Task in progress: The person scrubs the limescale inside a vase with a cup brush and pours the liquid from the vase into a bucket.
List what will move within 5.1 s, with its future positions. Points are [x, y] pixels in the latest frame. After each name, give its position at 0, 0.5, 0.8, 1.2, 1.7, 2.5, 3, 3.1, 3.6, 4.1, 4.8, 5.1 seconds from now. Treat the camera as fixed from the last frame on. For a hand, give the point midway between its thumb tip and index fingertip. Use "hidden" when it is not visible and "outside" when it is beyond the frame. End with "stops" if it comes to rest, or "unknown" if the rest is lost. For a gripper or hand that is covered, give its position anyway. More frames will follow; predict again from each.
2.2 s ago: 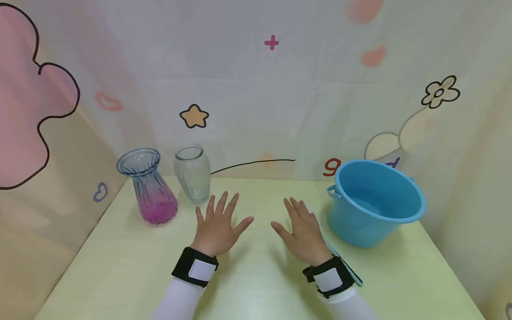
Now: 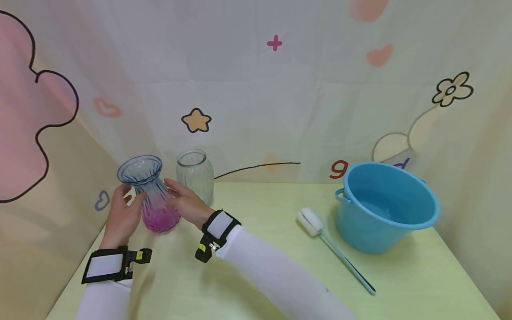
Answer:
blue and pink glass vase: [152, 195] [153, 194] [152, 194] [152, 198] [154, 205] [183, 213] [213, 222] [220, 224] [253, 236] [279, 241] [288, 246] [289, 247]
left hand: [147, 183] [159, 176] [160, 176] [160, 178] [163, 183] [194, 192] [224, 201] [232, 204] [265, 216] [290, 222] [298, 228] [298, 230]
right hand: [176, 189] [171, 189] [171, 190] [172, 191] [176, 195] [202, 200] [226, 210] [233, 212] [266, 225] [290, 232] [298, 237] [299, 239]

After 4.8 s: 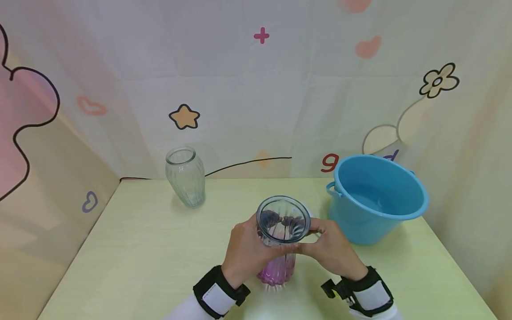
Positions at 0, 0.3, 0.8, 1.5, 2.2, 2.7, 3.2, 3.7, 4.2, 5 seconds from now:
blue cup brush with white sponge head: [326, 243] [326, 243] [326, 243] [326, 243] [326, 243] [326, 243] [326, 243] [326, 242] [327, 239] [334, 228]
right hand: [289, 232] [290, 234] [289, 235] [299, 236] [334, 240] [342, 253] [342, 258] [343, 262] [348, 260] [355, 237]

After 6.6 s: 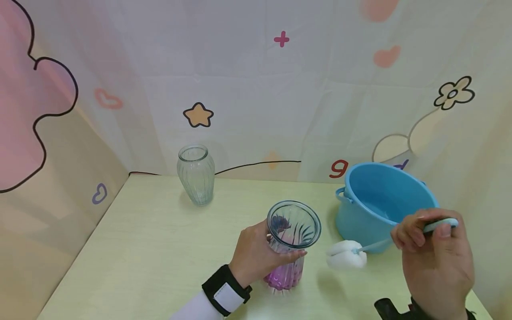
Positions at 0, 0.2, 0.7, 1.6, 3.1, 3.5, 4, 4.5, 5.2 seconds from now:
blue cup brush with white sponge head: [384, 243] [391, 240] [402, 227] [395, 203] [322, 207] [318, 209] [315, 210] [309, 214] [299, 224]
right hand: [422, 218] [439, 222] [461, 208] [499, 185] [360, 172] [350, 176] [343, 178] [333, 182] [314, 191]

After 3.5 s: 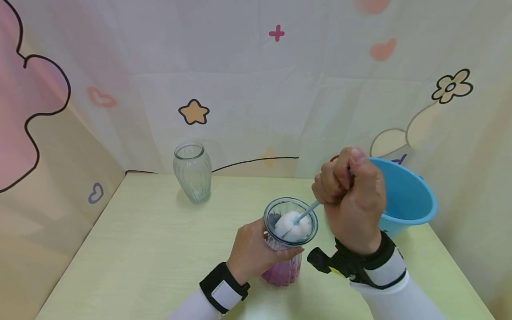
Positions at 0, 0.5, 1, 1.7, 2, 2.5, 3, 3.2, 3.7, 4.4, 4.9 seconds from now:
blue cup brush with white sponge head: [314, 206] [310, 208] [304, 212] [295, 221] [294, 223] [291, 224] [288, 224] [287, 225] [285, 225] [288, 226] [289, 225]
right hand: [345, 173] [339, 175] [329, 179] [310, 188] [309, 188] [299, 188] [289, 187] [286, 190] [282, 194] [290, 196] [295, 195]

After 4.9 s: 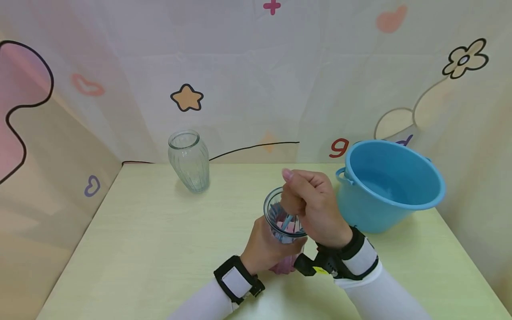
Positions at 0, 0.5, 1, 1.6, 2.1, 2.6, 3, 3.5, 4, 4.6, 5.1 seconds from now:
blue cup brush with white sponge head: [289, 218] [292, 218] [298, 214] [302, 211] [301, 213] [300, 215] [296, 216] [292, 220] [285, 222] stops
right hand: [294, 187] [303, 188] [311, 186] [318, 184] [314, 189] [310, 189] [302, 192] [289, 199] [275, 208] [274, 208] [278, 203]

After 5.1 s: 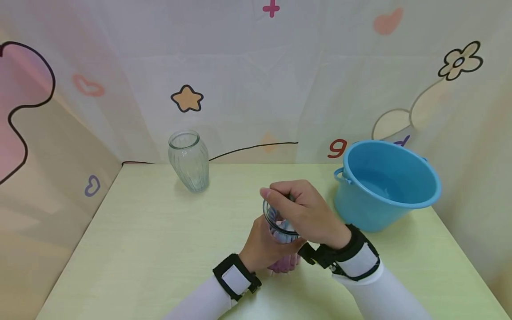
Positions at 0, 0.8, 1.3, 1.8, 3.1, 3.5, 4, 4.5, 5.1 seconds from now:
blue cup brush with white sponge head: [286, 219] [291, 218] [293, 217] [291, 218] [283, 220] [284, 219] [292, 216] [295, 210] [295, 209]
right hand: [278, 202] [284, 199] [288, 200] [284, 202] [272, 204] [274, 201] [282, 189] [288, 179] [289, 177]

